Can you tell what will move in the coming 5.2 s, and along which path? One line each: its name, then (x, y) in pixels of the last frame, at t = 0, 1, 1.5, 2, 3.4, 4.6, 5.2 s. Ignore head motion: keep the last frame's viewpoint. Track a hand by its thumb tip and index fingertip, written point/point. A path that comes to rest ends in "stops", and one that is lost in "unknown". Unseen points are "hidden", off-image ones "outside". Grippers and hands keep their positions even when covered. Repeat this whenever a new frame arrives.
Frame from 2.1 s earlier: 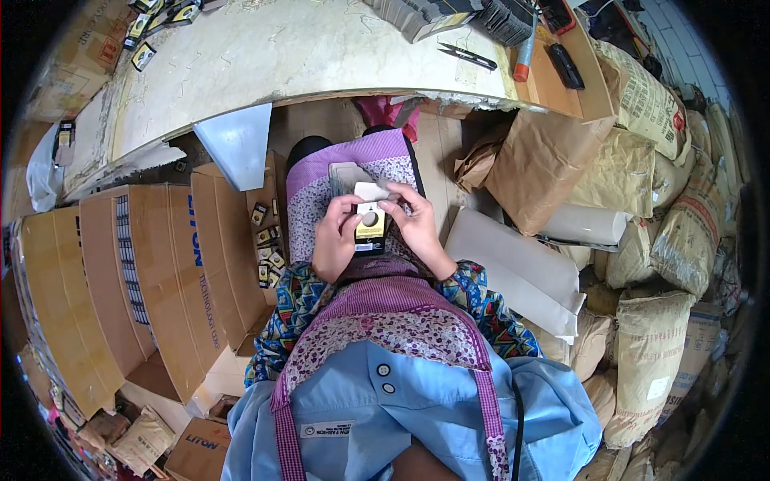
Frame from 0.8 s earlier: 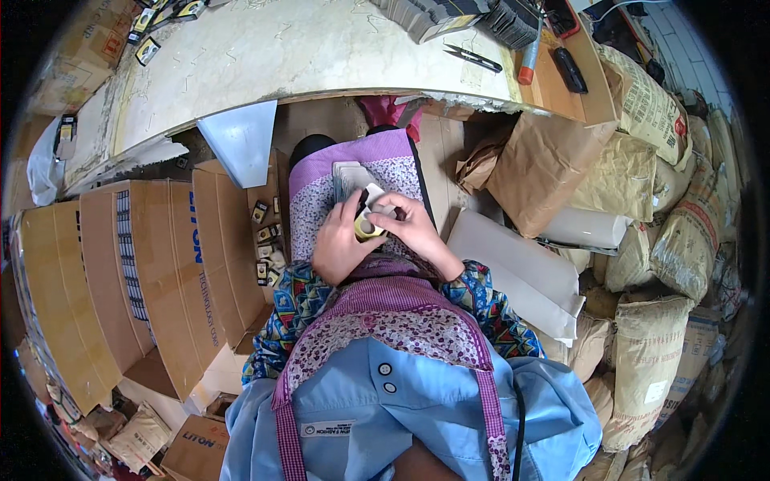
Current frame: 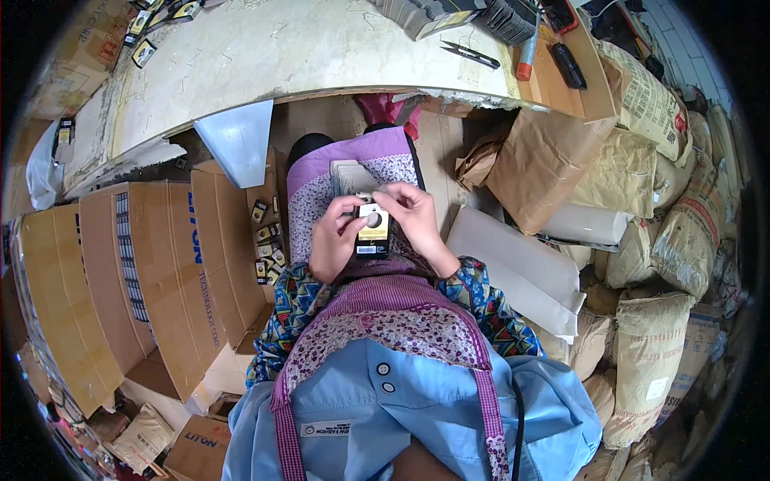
left hand: (362, 218)/(360, 202) (327, 225)/(319, 205) (359, 212)/(359, 196) (360, 215)/(360, 203) (359, 215)/(359, 200) (317, 225)/(310, 212) (356, 210)/(355, 190)
right hand: (377, 201)/(376, 194) (381, 223)/(387, 211) (381, 204)/(381, 192) (381, 200)/(379, 196) (379, 206)/(378, 192) (379, 219)/(387, 206) (381, 203)/(381, 188)

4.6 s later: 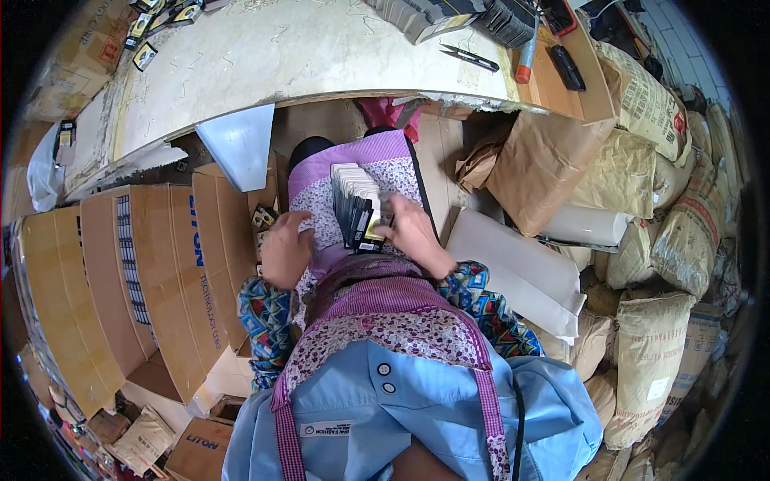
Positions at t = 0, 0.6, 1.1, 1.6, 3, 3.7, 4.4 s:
left hand: (317, 230)/(310, 217) (355, 214)/(354, 194) (358, 218)/(360, 204) (304, 232)/(302, 215) (357, 218)/(356, 202) (313, 230)/(308, 213) (358, 216)/(361, 200)
right hand: (378, 223)/(387, 210) (380, 207)/(381, 191) (380, 202)/(378, 197) (380, 225)/(387, 214) (378, 204)/(378, 196) (380, 229)/(385, 215) (378, 211)/(377, 194)

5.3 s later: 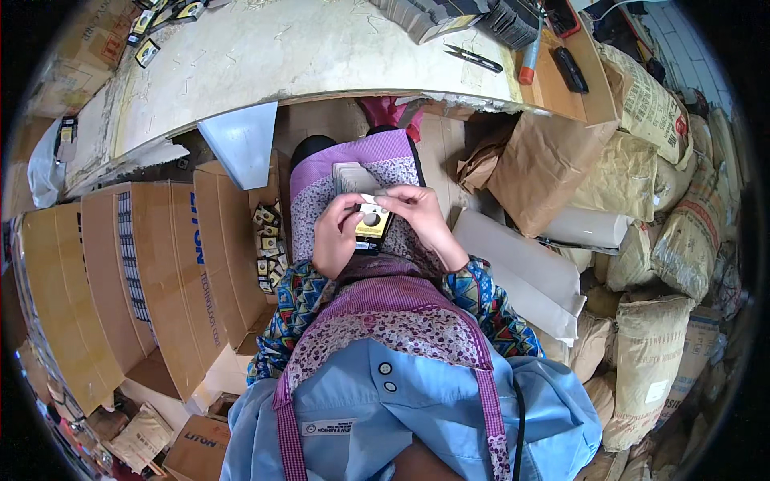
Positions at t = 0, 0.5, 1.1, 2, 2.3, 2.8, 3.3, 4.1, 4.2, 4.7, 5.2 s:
small black and yellow carton: hidden hidden hidden hidden hidden hidden hidden (369, 212) (372, 216) (375, 230) (366, 233)
left hand: (359, 215)/(360, 200) (359, 212)/(356, 188) (361, 209)/(363, 200) (385, 233)/(369, 196) (361, 211)/(356, 188) (364, 217)/(365, 196) (360, 217)/(361, 199) (375, 221)/(359, 190) (366, 216)/(358, 191) (365, 219)/(364, 203) (354, 225)/(354, 210)
right hand: (382, 203)/(380, 198) (373, 214)/(382, 185) (373, 234)/(382, 180) (375, 218)/(378, 212) (383, 207)/(387, 181) (387, 206)/(383, 189) (383, 204)/(380, 199) (373, 220)/(373, 210) (378, 211)/(377, 203) (383, 205)/(382, 196) (381, 216)/(381, 209)

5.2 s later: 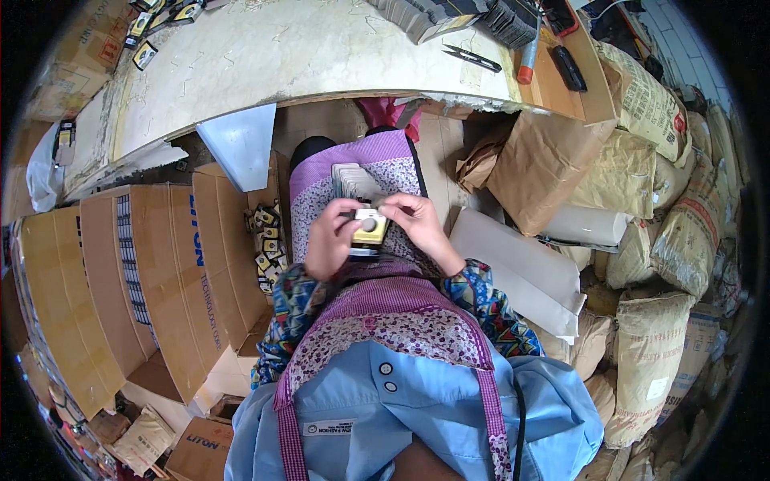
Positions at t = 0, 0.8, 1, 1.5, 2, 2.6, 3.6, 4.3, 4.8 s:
small black and yellow carton: hidden hidden hidden hidden hidden hidden (366, 227) (372, 206) (378, 214)
left hand: (355, 224)/(356, 209) (359, 215)/(360, 196) (361, 217)/(363, 204) (360, 217)/(361, 204) (367, 234)/(351, 201) (367, 220)/(368, 203) (346, 234)/(346, 223) (365, 221)/(353, 197) (366, 217)/(360, 193)
right hand: (382, 215)/(381, 208) (383, 205)/(382, 199) (384, 206)/(381, 189) (384, 212)/(381, 206) (380, 221)/(385, 209) (388, 203)/(384, 194) (372, 235)/(383, 219) (380, 218)/(378, 209) (386, 201)/(383, 196)

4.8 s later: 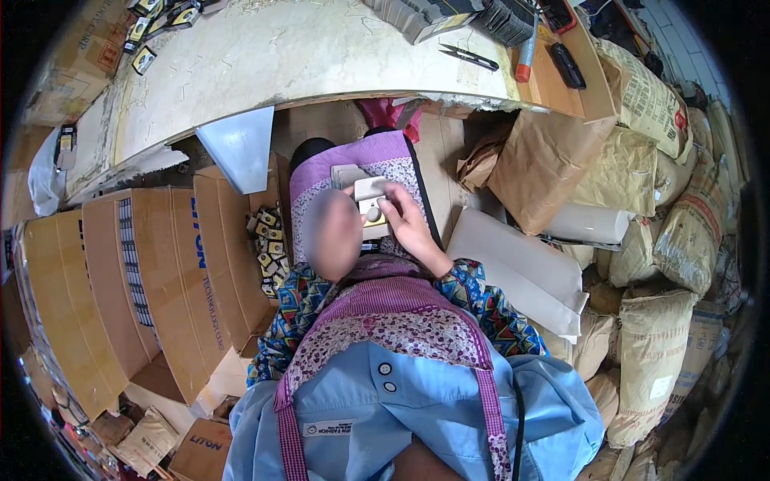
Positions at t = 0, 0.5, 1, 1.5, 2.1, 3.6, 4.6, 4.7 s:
small black and yellow carton: hidden hidden hidden hidden hidden (370, 221) (354, 231) hidden
left hand: (361, 216)/(355, 192) (362, 220)/(361, 203) (358, 221)/(356, 205) (370, 236)/(357, 202) (364, 221)/(363, 202) (356, 214)/(354, 194) (335, 223)/(336, 212) (309, 225)/(309, 215)
right hand: (381, 200)/(378, 195) (382, 199)/(380, 192) (378, 212)/(375, 208) (373, 217)/(379, 209) (381, 203)/(375, 194) (380, 200)/(374, 192) (375, 218)/(377, 206) (373, 225)/(382, 203)

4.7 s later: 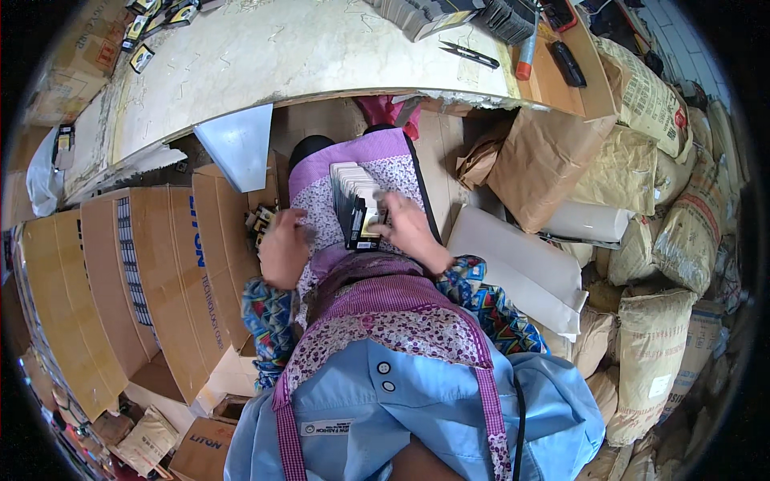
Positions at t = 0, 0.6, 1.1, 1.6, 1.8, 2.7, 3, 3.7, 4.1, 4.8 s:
left hand: (309, 225)/(309, 215) (358, 214)/(353, 192) (357, 214)/(355, 197) (358, 217)/(356, 202) (342, 222)/(342, 205) (359, 215)/(356, 195) (356, 216)/(353, 198) (356, 215)/(356, 201) (311, 225)/(309, 209) (374, 233)/(350, 193)
right hand: (374, 224)/(382, 202) (373, 206)/(371, 197) (375, 204)/(376, 187) (376, 202)/(376, 200) (373, 212)/(374, 208) (375, 207)/(374, 195) (376, 201)/(378, 177) (377, 199)/(375, 196) (372, 219)/(376, 205) (368, 212)/(370, 211)

